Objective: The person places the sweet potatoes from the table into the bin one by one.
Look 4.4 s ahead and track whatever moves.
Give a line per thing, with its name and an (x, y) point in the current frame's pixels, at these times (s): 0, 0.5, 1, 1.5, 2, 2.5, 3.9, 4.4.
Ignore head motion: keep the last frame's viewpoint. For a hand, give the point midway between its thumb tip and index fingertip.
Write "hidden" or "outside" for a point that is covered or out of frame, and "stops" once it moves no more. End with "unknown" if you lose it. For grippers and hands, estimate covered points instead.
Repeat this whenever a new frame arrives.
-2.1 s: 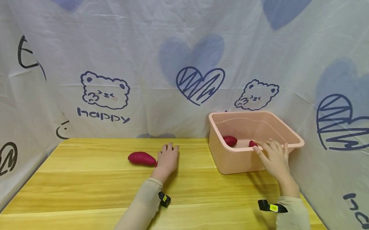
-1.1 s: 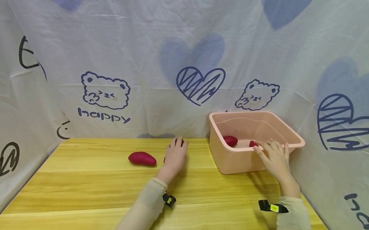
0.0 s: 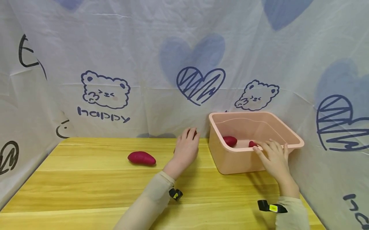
dark red sweet potato: (186, 142) (194, 136) (204, 129) (215, 125) (224, 125) (231, 126) hidden hidden
left hand: (196, 137) (204, 132) (214, 123) (225, 119) (234, 122) (241, 125) (246, 130) (244, 130)

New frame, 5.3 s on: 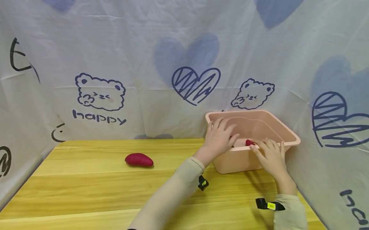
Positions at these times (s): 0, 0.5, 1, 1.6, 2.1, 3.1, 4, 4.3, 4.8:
left hand: (233, 129) (227, 135) (219, 140) (202, 147) (189, 154) (164, 156) (153, 156) (150, 156) (148, 157)

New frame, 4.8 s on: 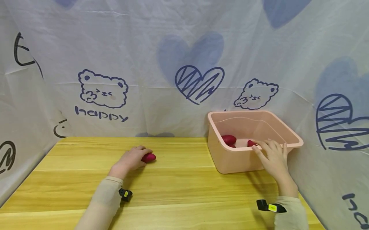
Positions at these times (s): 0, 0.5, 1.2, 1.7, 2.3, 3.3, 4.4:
dark red sweet potato: (142, 157) (142, 156) (146, 150) (149, 147) (156, 143) (174, 137) (204, 130)
left hand: (150, 155) (150, 154) (153, 147) (157, 144) (164, 142) (180, 136) (209, 129)

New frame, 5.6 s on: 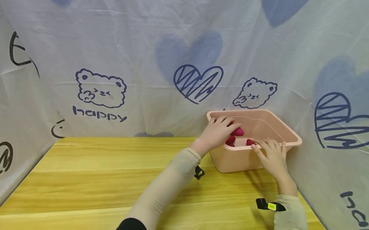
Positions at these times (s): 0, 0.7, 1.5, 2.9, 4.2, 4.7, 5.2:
dark red sweet potato: (231, 130) (237, 129) (238, 131) (239, 142) stops
left hand: (232, 128) (237, 125) (238, 127) (238, 127) (225, 133) (215, 137) (200, 144)

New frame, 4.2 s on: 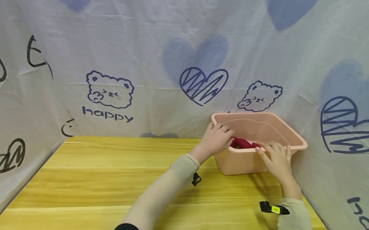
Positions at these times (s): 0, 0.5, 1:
left hand: (229, 135) (219, 138) (205, 145)

